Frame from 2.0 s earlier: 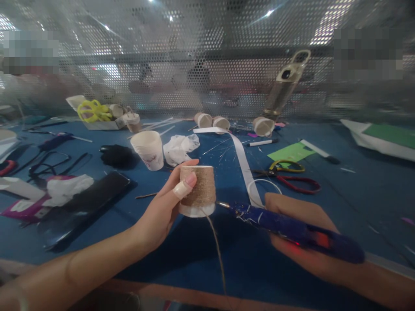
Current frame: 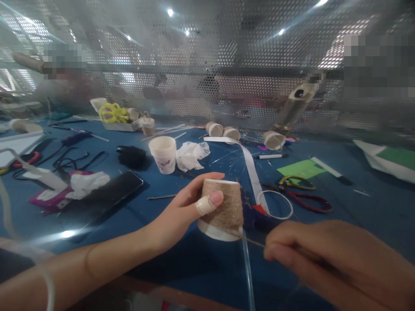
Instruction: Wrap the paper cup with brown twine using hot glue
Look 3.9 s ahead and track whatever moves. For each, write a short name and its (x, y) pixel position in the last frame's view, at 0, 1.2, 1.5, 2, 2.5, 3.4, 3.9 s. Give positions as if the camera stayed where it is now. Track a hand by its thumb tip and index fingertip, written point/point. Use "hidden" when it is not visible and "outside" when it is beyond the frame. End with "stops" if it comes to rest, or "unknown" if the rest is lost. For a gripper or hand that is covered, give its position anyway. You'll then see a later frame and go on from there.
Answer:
twine-wrapped paper cup: (222, 210) (232, 207) (230, 206) (222, 206) (222, 203) (216, 192) (221, 197)
blue hot glue gun: (253, 216) (253, 216) (253, 216) (253, 216) (253, 216) (308, 196) (321, 252)
brown twine strand: (257, 244) (280, 254) (272, 254) (246, 231) (261, 231) (246, 236) (254, 242)
left hand: (221, 188)/(224, 177) (231, 185)/(230, 181) (232, 186)/(228, 182) (231, 187)/(225, 176) (226, 181)/(225, 174) (218, 172)/(222, 177) (221, 178)/(222, 171)
right hand: (263, 248)/(278, 275) (255, 219)/(269, 236) (250, 217)/(256, 233) (245, 231)/(269, 253) (268, 229)/(258, 228) (281, 205)/(281, 206) (290, 243)/(302, 255)

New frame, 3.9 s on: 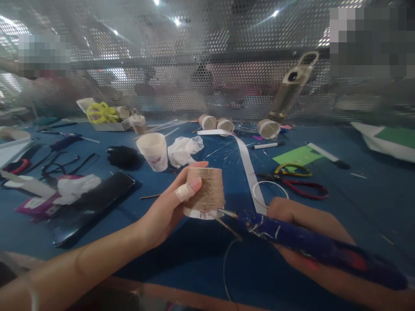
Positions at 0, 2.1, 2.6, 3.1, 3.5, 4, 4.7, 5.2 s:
blue hot glue gun: (309, 244) hidden (308, 257) (306, 260) (305, 251) (310, 257) (257, 200) (240, 189)
brown twine strand: (238, 238) (233, 237) (235, 239) (234, 241) (234, 244) (235, 243) (230, 241) (218, 240)
left hand: (200, 173)/(206, 165) (207, 185)/(202, 164) (200, 178)/(202, 162) (208, 178)/(205, 164) (204, 175)/(207, 165) (205, 176)/(208, 166) (199, 172)/(204, 161) (197, 177)/(197, 162)

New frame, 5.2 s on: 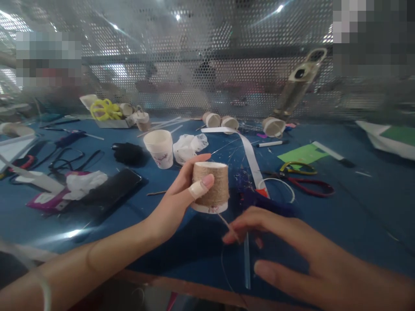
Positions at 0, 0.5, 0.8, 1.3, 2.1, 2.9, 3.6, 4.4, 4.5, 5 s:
twine-wrapped paper cup: (211, 187) (213, 189) (215, 188) (217, 189) (224, 195) (225, 195) (223, 196) (206, 179) (207, 180) (210, 178)
blue hot glue gun: (253, 197) (253, 197) (253, 197) (253, 197) (253, 197) (253, 197) (253, 197) (249, 193) (252, 194) (322, 197)
brown twine strand: (233, 233) (224, 241) (238, 226) (239, 211) (261, 236) (265, 240) (263, 243) (232, 228) (236, 229) (235, 231)
left hand: (213, 172)/(209, 158) (220, 180)/(213, 160) (220, 182)/(213, 160) (222, 180)/(216, 162) (227, 180)/(222, 166) (228, 177)/(223, 167) (238, 187)/(223, 166) (212, 161)/(209, 160) (214, 162)/(210, 160) (209, 161)/(216, 164)
right hand: (250, 260)/(230, 237) (225, 259)/(234, 247) (229, 245)/(238, 230) (242, 211)/(250, 225) (245, 209)/(254, 222) (247, 209)/(256, 221) (246, 210)/(252, 220) (265, 202)/(255, 196) (270, 203)/(260, 198) (275, 196)/(289, 206)

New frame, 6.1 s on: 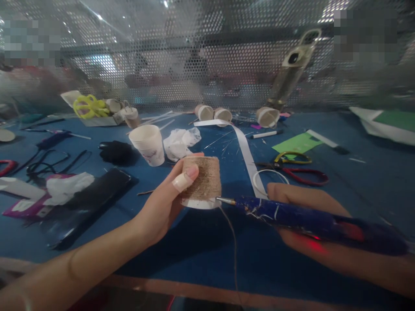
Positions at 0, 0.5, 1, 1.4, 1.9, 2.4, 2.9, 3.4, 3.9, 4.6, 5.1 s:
twine-wrapped paper cup: (202, 182) (201, 181) (202, 182) (203, 181) (201, 181) (200, 181) (204, 182) (203, 181) (199, 177) (214, 185) (218, 189)
blue hot glue gun: (311, 221) (313, 220) (314, 230) (311, 234) (310, 230) (307, 224) (308, 228) (306, 225) (296, 213) (253, 188) (253, 188)
brown twine strand: (234, 237) (227, 236) (229, 237) (233, 235) (230, 236) (221, 238) (219, 239) (216, 239) (211, 235) (236, 237) (249, 219)
left hand: (197, 162)/(204, 158) (194, 159)/(204, 156) (201, 162)/(202, 155) (204, 166)/(200, 154) (204, 162)/(200, 151) (194, 159)/(199, 151) (197, 162)/(201, 152) (194, 158)/(200, 154) (191, 154)/(195, 153) (212, 165)/(206, 157) (219, 177)/(212, 159)
right hand: (271, 218)/(296, 230) (275, 215)/(294, 229) (272, 222)/(299, 230) (271, 221)/(298, 229) (272, 218)/(299, 228) (272, 216)/(298, 225) (271, 221)/(298, 229) (271, 220)/(300, 227) (271, 210)/(292, 218) (265, 254)/(259, 243) (252, 232)/(260, 231)

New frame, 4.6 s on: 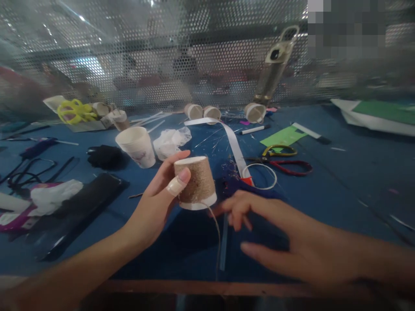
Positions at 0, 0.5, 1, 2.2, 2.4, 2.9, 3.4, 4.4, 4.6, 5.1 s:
twine-wrapped paper cup: (196, 182) (199, 186) (206, 192) (214, 197) (216, 197) (219, 199) (221, 200) (182, 180) (178, 182) (182, 186)
blue hot glue gun: (234, 187) (234, 187) (234, 187) (234, 187) (234, 187) (234, 187) (234, 187) (231, 186) (236, 184) (249, 162)
brown twine strand: (217, 230) (230, 212) (235, 212) (273, 241) (273, 242) (273, 243) (280, 249) (219, 225) (217, 226) (207, 237)
left hand: (191, 163)/(189, 155) (198, 174)/(193, 158) (204, 180)/(202, 165) (201, 180)/(210, 172) (200, 183)/(212, 174) (204, 183)/(215, 175) (207, 183)/(215, 176) (178, 160)/(189, 162) (174, 161)/(186, 160) (175, 162)/(189, 162)
right hand: (245, 243)/(239, 233) (232, 224)/(240, 222) (244, 212)/(240, 217) (241, 203)/(248, 217) (243, 203)/(252, 219) (243, 202)/(254, 218) (244, 200)/(257, 214) (241, 193)/(240, 185) (252, 189)/(246, 183) (253, 173)/(262, 163)

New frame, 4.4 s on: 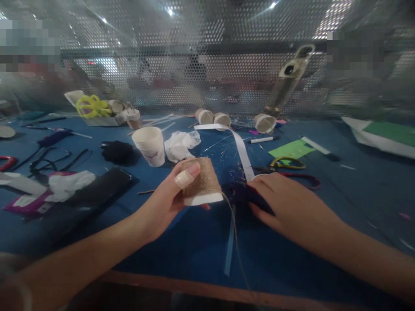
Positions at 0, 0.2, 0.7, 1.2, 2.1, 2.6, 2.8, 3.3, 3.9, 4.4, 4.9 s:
blue hot glue gun: (242, 192) (247, 191) (263, 171) (300, 187) (298, 227) (297, 237) (295, 238) (293, 235) (290, 227) (296, 240) (296, 227)
brown twine strand: (235, 227) (234, 228) (223, 237) (214, 229) (222, 236) (222, 237) (220, 236) (221, 235) (221, 235) (224, 239) (219, 238)
left hand: (202, 162)/(206, 165) (197, 163)/(204, 163) (198, 164)/(207, 165) (191, 158)/(200, 160) (198, 164)/(204, 169) (203, 167)/(205, 168) (207, 167)/(205, 166) (207, 169)/(200, 162) (201, 162)/(202, 161) (205, 166)/(208, 164) (203, 161)/(205, 162)
right hand: (251, 200)/(250, 192) (262, 197)/(257, 190) (265, 182)/(275, 173) (259, 191)/(272, 203) (263, 222)/(285, 230) (262, 229)/(283, 235) (262, 229)/(283, 235) (260, 224)/(280, 230) (261, 218)/(285, 226) (266, 227)/(285, 232) (268, 220)/(293, 225)

